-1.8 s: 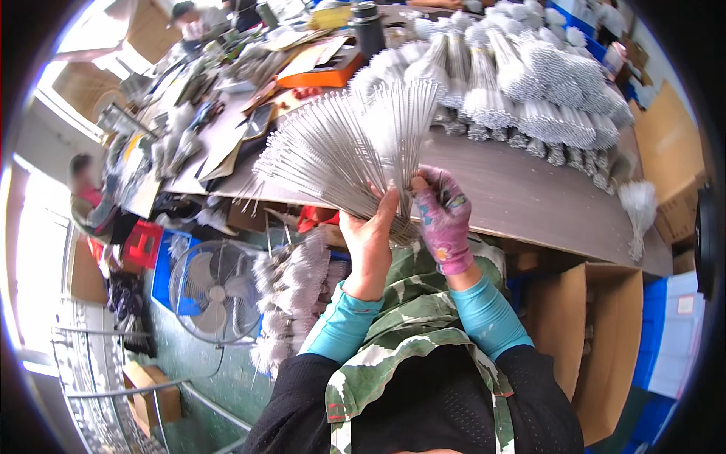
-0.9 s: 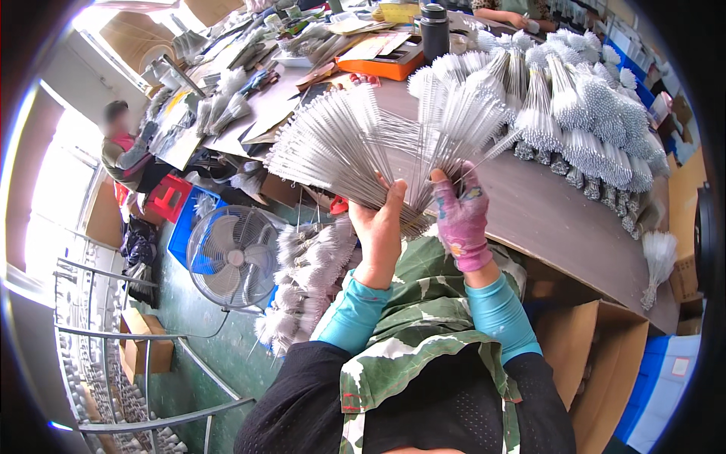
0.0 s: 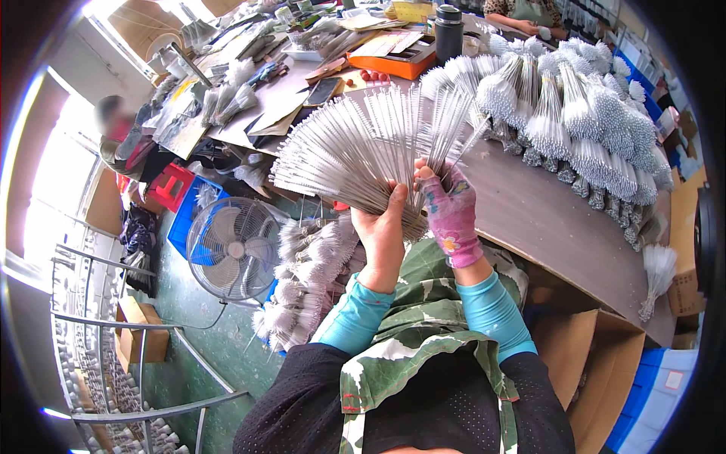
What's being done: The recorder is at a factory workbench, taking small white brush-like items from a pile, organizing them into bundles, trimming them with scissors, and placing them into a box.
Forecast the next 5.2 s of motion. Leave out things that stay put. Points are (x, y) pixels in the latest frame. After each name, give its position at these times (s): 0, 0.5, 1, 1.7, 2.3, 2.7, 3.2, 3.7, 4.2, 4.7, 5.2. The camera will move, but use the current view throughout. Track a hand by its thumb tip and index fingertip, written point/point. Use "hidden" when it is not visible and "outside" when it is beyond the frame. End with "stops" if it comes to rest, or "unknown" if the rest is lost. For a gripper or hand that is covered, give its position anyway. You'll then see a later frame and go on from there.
bundle of white wire brushes: (377, 153) (379, 156) (401, 143) (332, 160) (305, 184) (296, 186) (293, 186) (292, 188) (312, 186) (447, 192) (633, 342)
left hand: (400, 188)/(382, 180) (403, 190)/(389, 178) (405, 186)/(390, 167) (341, 197)/(334, 187) (330, 238)/(307, 203) (323, 235)/(300, 202) (310, 224)/(294, 202) (314, 226)/(307, 213) (333, 231)/(311, 202) (438, 270)/(419, 200) (484, 312)/(506, 292)
right hand: (422, 169)/(418, 166) (414, 176)/(415, 164) (429, 160)/(424, 166) (367, 158)/(368, 152) (337, 188)/(338, 177) (315, 215)/(316, 194) (317, 183)/(327, 161) (305, 213)/(315, 177) (328, 193)/(339, 171) (444, 216)/(430, 194) (635, 346)/(634, 338)

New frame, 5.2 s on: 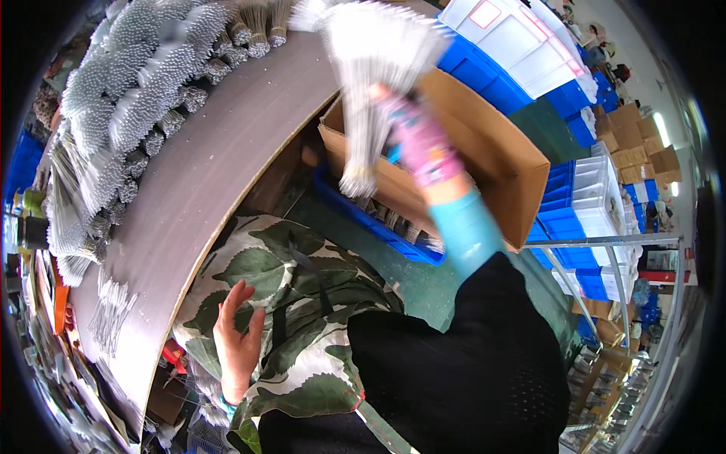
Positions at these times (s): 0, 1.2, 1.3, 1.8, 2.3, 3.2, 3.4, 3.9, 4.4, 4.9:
bundle of white wire brushes: (76, 132) (76, 132) (76, 132) (76, 132) (76, 132) (74, 128) (52, 141) (125, 274) (186, 289) (193, 277)
left hand: (259, 314)/(240, 283) (259, 305)/(242, 287) (261, 306)/(245, 288) (262, 281)/(250, 266) (241, 272)/(235, 263) (242, 268)/(238, 260) (242, 265)/(234, 256) (170, 288)/(205, 262) (191, 290)/(200, 273) (239, 285)/(204, 278)
right hand: (375, 87)/(370, 79) (451, 201)/(451, 197) (463, 192)/(466, 187) (238, 39)/(234, 41) (65, 121)/(71, 108) (68, 117)/(74, 94) (46, 127)/(56, 87) (117, 317)/(100, 340) (200, 276)/(182, 287) (201, 295)/(192, 259)

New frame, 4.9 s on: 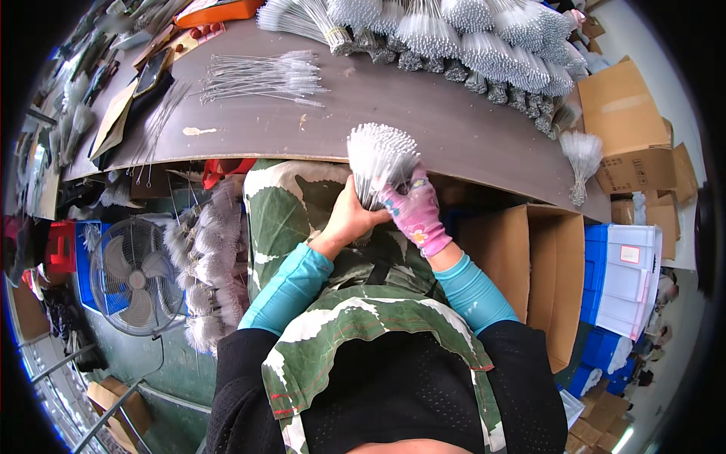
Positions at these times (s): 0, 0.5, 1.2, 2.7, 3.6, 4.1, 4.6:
bundle of white wire brushes: (380, 165) (371, 170) (356, 178) (360, 178) (365, 169) stops
small dark thread snips: hidden hidden (401, 199) (411, 178) (419, 187) (427, 193) (437, 185)
left hand: (393, 212)/(368, 172) (384, 205)/(370, 172) (378, 196)/(377, 168) (388, 205)/(381, 178) (387, 211)/(388, 192) (394, 207)/(391, 201) (399, 209)/(394, 206)
right hand: (379, 182)/(399, 159) (367, 202)/(398, 160) (401, 207)/(393, 172) (384, 181)/(391, 162) (401, 196)/(403, 176) (409, 199)/(407, 190) (426, 177)/(429, 180)

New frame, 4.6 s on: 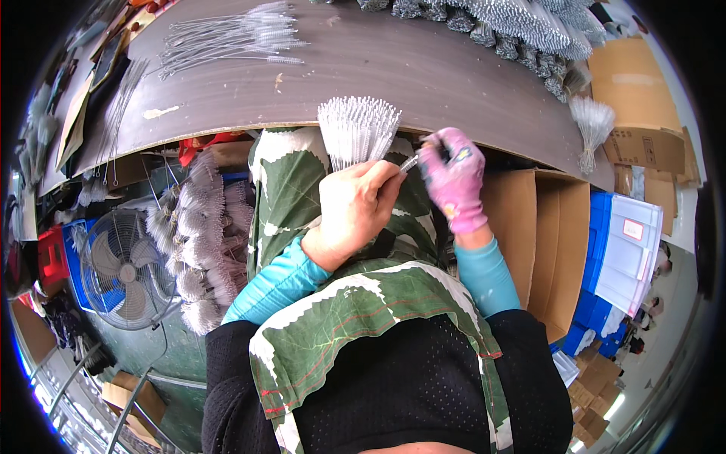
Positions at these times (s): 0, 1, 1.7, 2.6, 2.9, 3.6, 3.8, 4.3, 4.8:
bundle of white wire brushes: (358, 136) (358, 136) (358, 136) (358, 136) (358, 136) (358, 139) (358, 137) (357, 138) (356, 151)
small dark thread snips: (442, 151) (467, 161) (430, 171) (462, 145) (440, 154) (447, 145) (433, 154) (444, 138) (428, 141)
left hand: (400, 180)/(394, 177) (404, 179)/(397, 178) (395, 184)/(394, 175) (392, 179)/(391, 181) (390, 170)/(387, 172) (391, 171)/(393, 180) (389, 170)/(390, 180) (376, 168)/(385, 185) (350, 188)/(312, 145)
right hand: (430, 141)/(433, 144) (447, 159)/(447, 156) (410, 167)/(410, 169) (443, 134)/(442, 150) (413, 159)/(409, 151) (423, 145)/(421, 146) (406, 162)/(403, 153) (416, 136)/(417, 146) (409, 141)/(400, 133)

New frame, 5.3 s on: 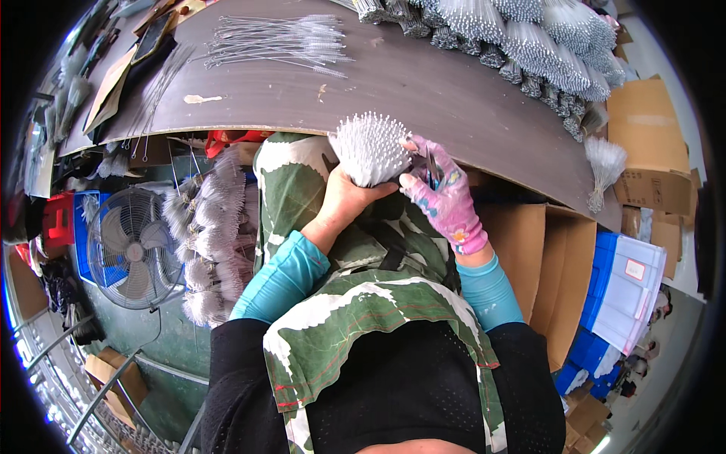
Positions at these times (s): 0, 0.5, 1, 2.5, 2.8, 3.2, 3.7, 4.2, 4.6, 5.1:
bundle of white wire brushes: (371, 155) (380, 164) (387, 167) (382, 157) (383, 157) (387, 160) (392, 162) (391, 161) (394, 158) (398, 174)
small dark thread snips: (432, 171) (448, 164) (449, 190) hidden hidden (443, 164) (438, 188) (442, 162) (429, 147) (398, 137)
left hand: (393, 187)/(380, 159) (400, 186)/(396, 160) (391, 178)/(388, 160) (401, 178)/(395, 155) (402, 180)/(396, 156) (402, 181)/(396, 159) (400, 181)/(395, 161) (405, 186)/(388, 150) (410, 179)/(385, 154) (410, 204)/(374, 156)
right hand: (407, 181)/(410, 142) (437, 167)/(428, 149) (447, 160)/(432, 186) (437, 155)/(451, 169) (434, 156)/(457, 163) (438, 147)/(450, 182) (431, 157)/(427, 195) (421, 164)/(420, 158) (414, 153)/(412, 142) (385, 147)/(377, 131)

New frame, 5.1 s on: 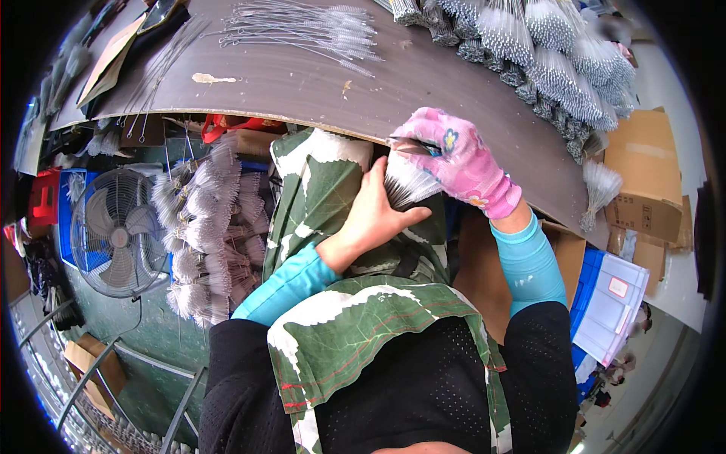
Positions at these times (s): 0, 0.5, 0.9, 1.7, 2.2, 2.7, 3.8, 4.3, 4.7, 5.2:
bundle of white wire brushes: (408, 179) (415, 164) (417, 166) (419, 165) (419, 166) (425, 164) (406, 170) (409, 168) (407, 169) (413, 179)
small dark thread snips: (422, 146) (467, 197) (455, 205) (473, 205) (435, 203) (428, 205) (452, 158) (446, 163) hidden hidden
single thin white wire brush: hidden hidden hidden hidden hidden hidden hidden hidden (519, 167) (450, 219)
left hand: (418, 210)/(385, 159) (410, 202)/(409, 193) (423, 209)/(425, 203) (428, 208)/(423, 199) (401, 211)/(405, 177) (404, 205)/(411, 194) (399, 182)/(391, 150) (402, 181)/(393, 156) (404, 179)/(393, 156) (386, 187)/(395, 175)
right hand: (408, 154)/(402, 137) (435, 197)/(433, 185) (433, 207)/(436, 204) (454, 208)/(449, 198) (412, 204)/(408, 193) (406, 204)/(407, 193) (447, 162)/(449, 151) (444, 169)/(447, 157) (617, 186)/(619, 175) (506, 199)/(504, 189)

